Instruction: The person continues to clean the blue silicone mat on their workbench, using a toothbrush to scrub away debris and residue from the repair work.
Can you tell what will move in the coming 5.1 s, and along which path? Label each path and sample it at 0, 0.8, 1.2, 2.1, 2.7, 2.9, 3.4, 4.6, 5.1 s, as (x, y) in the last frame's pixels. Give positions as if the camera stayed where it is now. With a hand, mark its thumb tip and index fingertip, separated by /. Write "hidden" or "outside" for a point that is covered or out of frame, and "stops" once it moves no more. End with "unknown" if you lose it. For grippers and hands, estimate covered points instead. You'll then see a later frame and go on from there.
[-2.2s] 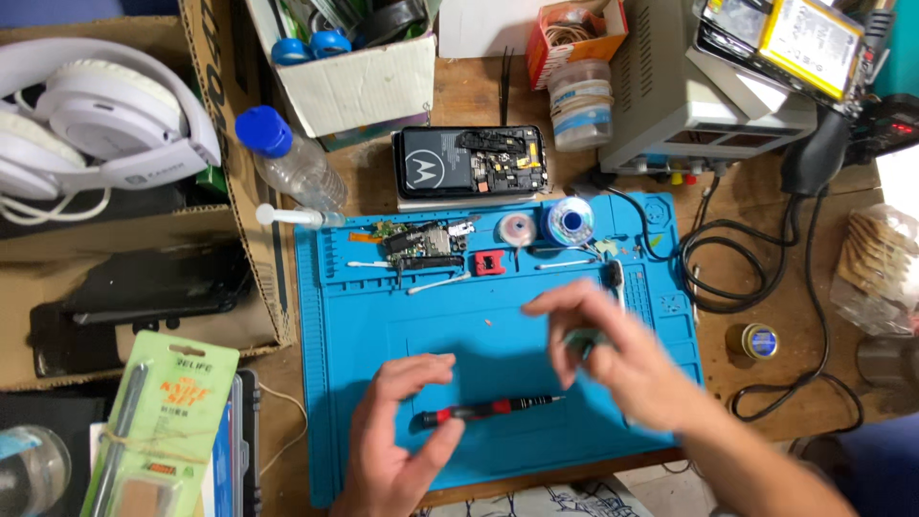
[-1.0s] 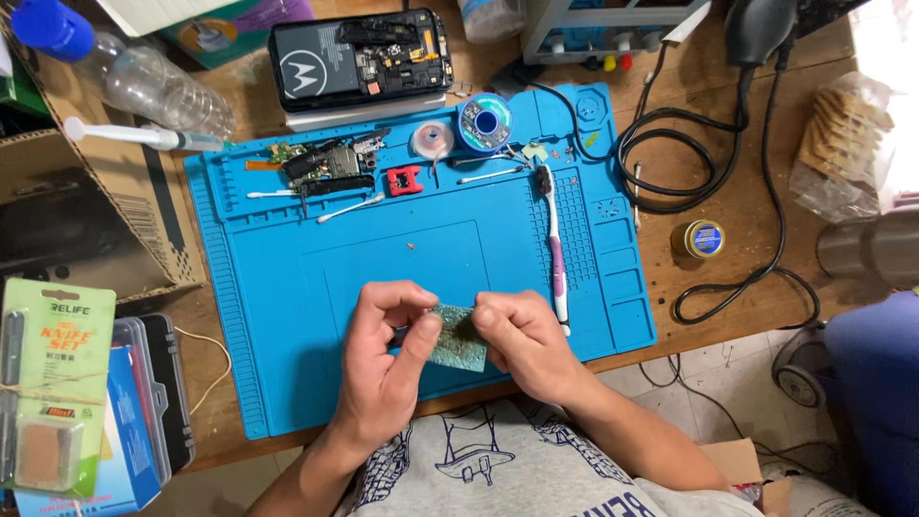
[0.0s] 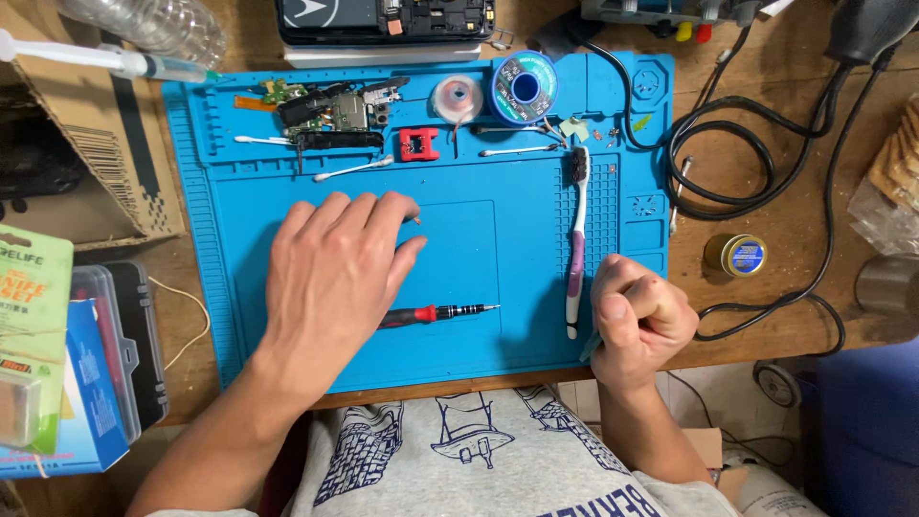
green square sponge: (589, 346) (563, 343) (553, 339) hidden hidden hidden hidden (420, 334) (427, 348)
tiny pinkish debris scrap: (416, 220) hidden hidden (497, 325) (454, 331) (440, 339) (410, 328) hidden hidden
left hand: (421, 241)/(404, 218) (413, 242)/(421, 210) (398, 216)/(423, 205) (479, 330)/(461, 303) (438, 340)/(414, 314) (420, 342)/(397, 318) (388, 328)/(373, 314) (407, 344)/(392, 338) (415, 355)/(401, 348)
right hand: (605, 293)/(629, 330) (571, 300)/(598, 325) (562, 295)/(594, 326) (498, 327)/(506, 319) (457, 327)/(460, 322) (442, 338)/(445, 332) (401, 335)/(408, 322) (472, 285)/(497, 314) (468, 236)/(472, 229)

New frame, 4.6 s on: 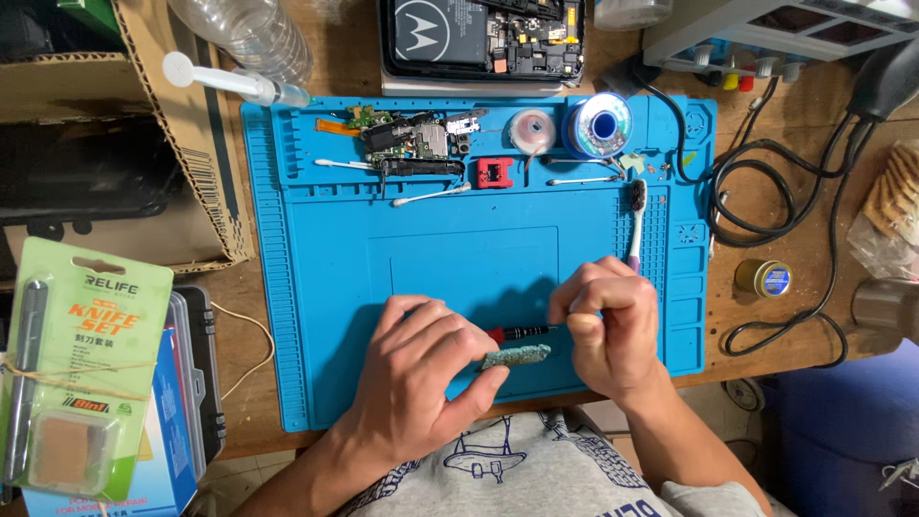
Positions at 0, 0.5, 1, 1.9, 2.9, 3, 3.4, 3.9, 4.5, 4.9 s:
green square sponge: (515, 356) (525, 370) (517, 369) (527, 365) (536, 392) (536, 389) (537, 381) (537, 383) (537, 379) (540, 393)
left hand: (506, 366)/(485, 360) (515, 376)/(496, 370) (512, 372)/(494, 362) (518, 367)/(502, 361) (525, 394)/(508, 387) (525, 391)/(508, 383) (527, 383)/(510, 376) (528, 385)/(510, 376) (527, 385)/(511, 373) (529, 396)/(509, 387)
right hand: (576, 309)/(578, 335) (544, 260)/(554, 254) (438, 178)/(449, 199) (501, 213)/(512, 210) (522, 221)/(533, 215) (530, 217)/(534, 203) (510, 225)/(530, 220) (526, 220)/(533, 204) (538, 177)/(539, 159) (499, 225)/(489, 197)

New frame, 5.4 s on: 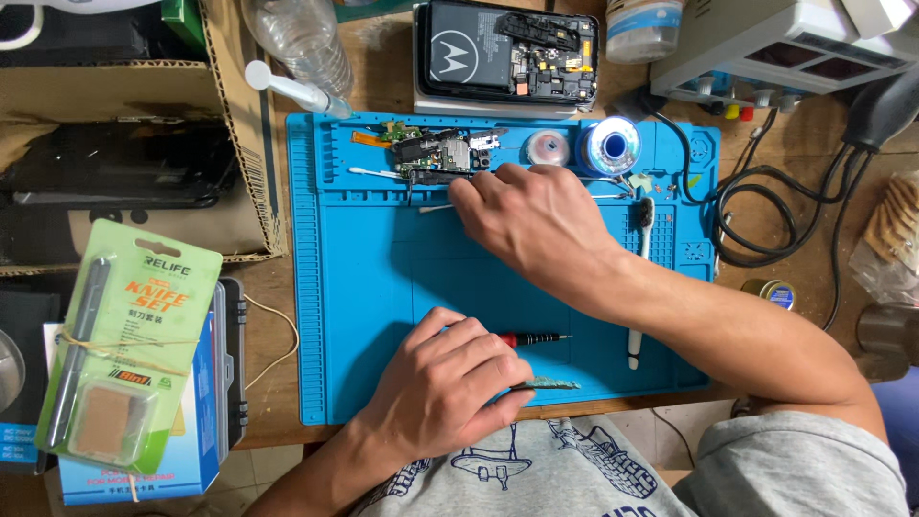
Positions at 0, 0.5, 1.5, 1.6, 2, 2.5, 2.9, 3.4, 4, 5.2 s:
green square sponge: (547, 385) (561, 399) (461, 294) (461, 290) (461, 270) (477, 276) (488, 301) (459, 270) stops
red and black screwdriver: (508, 340) (508, 340) (508, 340) (508, 340) (508, 340) (508, 340) (508, 340) (534, 351) (509, 341) (529, 369)
white cotton swab: (442, 207) (379, 203) (348, 196) stops
small metal screwdriver bit: (566, 336) (566, 336) (566, 336) (566, 336) (566, 336) (566, 336) (566, 336) (572, 346) (593, 325) hidden
left hand: (537, 384)/(519, 378) (536, 395)/(518, 392) (462, 312)/(442, 264) (464, 308)/(449, 258) (464, 305)/(459, 255) (479, 313)/(470, 259) (492, 319)/(470, 308) (558, 390)/(539, 331) (525, 351)/(529, 323) (538, 377)/(549, 349)
right hand: (477, 194)/(485, 205) (396, 197)/(406, 199) (695, 320)/(707, 319) (694, 326)/(704, 325) (616, 338)/(622, 335) (568, 333)/(574, 322) (559, 345)/(568, 342) (574, 356)/(581, 348) (615, 327)/(613, 318) (550, 385)/(536, 323)

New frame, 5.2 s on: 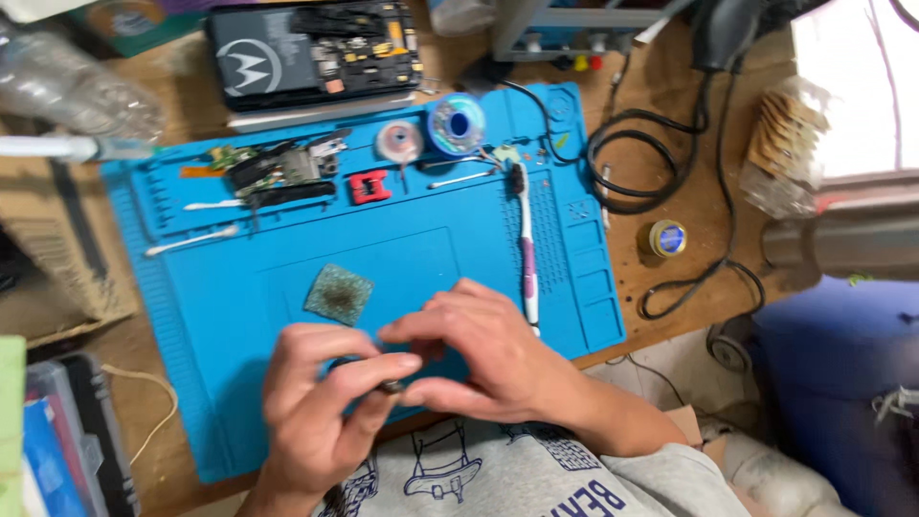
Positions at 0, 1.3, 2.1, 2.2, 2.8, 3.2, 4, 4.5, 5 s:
green square sponge: (337, 294) (337, 294) (337, 294) (337, 294) (337, 294) (337, 294) (297, 285) (186, 315) (186, 315)
red and black screwdriver: (385, 385) (491, 276) (256, 328) (269, 331) (212, 335) (209, 355) stops
small metal screwdriver bit: hidden hidden (200, 257) (236, 255) (202, 254) (180, 260) stops
left hand: (390, 392)/(411, 357) outside/(313, 503) outside outside outside outside outside/(331, 516) outside (423, 483)/(421, 478)
right hand: (402, 398)/(386, 334) (481, 306)/(488, 295) (267, 372)/(224, 359) (270, 391)/(234, 364) (187, 436)/(187, 406) (223, 428)/(188, 394) (306, 312)/(293, 266) (213, 330)/(223, 299) (514, 284)/(553, 276)

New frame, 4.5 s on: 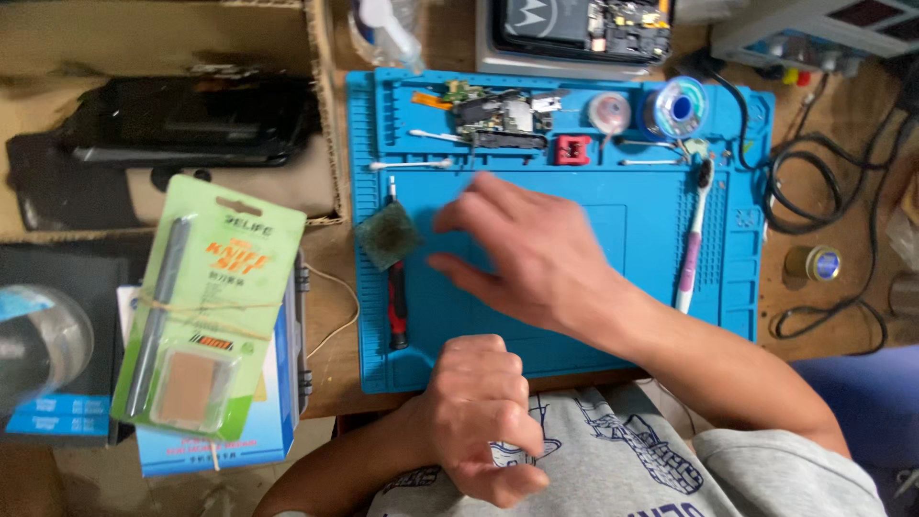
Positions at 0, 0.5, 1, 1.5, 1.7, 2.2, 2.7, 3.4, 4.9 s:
purple and white toothbrush: (694, 238) (694, 244) (742, 284) (681, 320) (667, 324) (640, 358) (664, 329) (699, 324) (690, 330)
left hand: (543, 480)/(531, 446) (638, 435)/(603, 433) (736, 507)/(723, 477) (717, 506)/(710, 476) outside/(718, 490) outside/(708, 484) (706, 505)/(709, 471) outside outside
right hand: (437, 254)/(453, 227) (669, 275)/(704, 276) (734, 322)/(756, 299) (677, 346)/(686, 331) (676, 350)/(676, 335) (662, 385)/(640, 358) (687, 355)/(655, 336) (715, 362)/(714, 336) (716, 372)/(709, 343)

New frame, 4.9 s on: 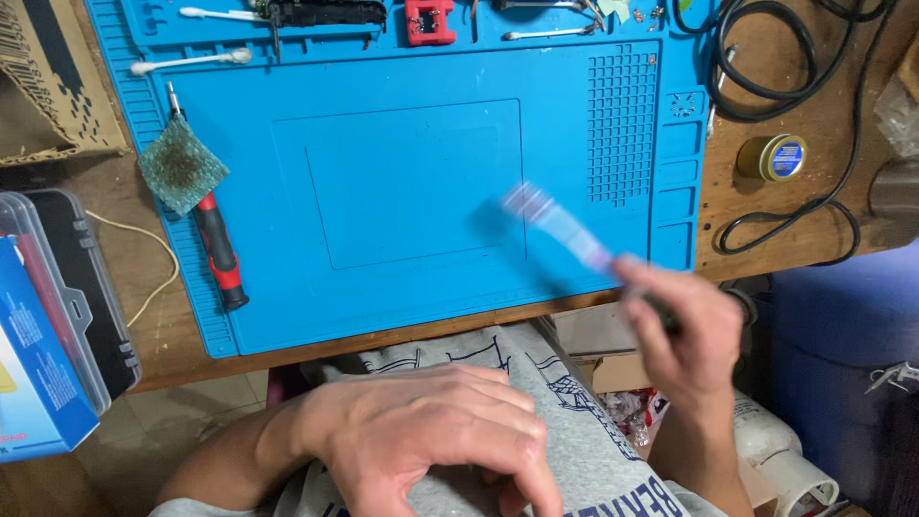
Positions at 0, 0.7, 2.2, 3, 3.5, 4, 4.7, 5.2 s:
purple and white toothbrush: (597, 257) (562, 206) (471, 192) (507, 196) (456, 139) (423, 192) (399, 344) (373, 289)
left hand: outside outside outside outside/(555, 506) outside/(541, 493) outside/(533, 492) outside/(531, 490) outside
right hand: (629, 304)/(625, 270) (587, 260)/(583, 215) (522, 237)/(492, 197) (565, 241)/(543, 206) (507, 188)/(486, 142) (485, 233)/(449, 192) (468, 344)/(418, 324) (440, 318)/(401, 282)

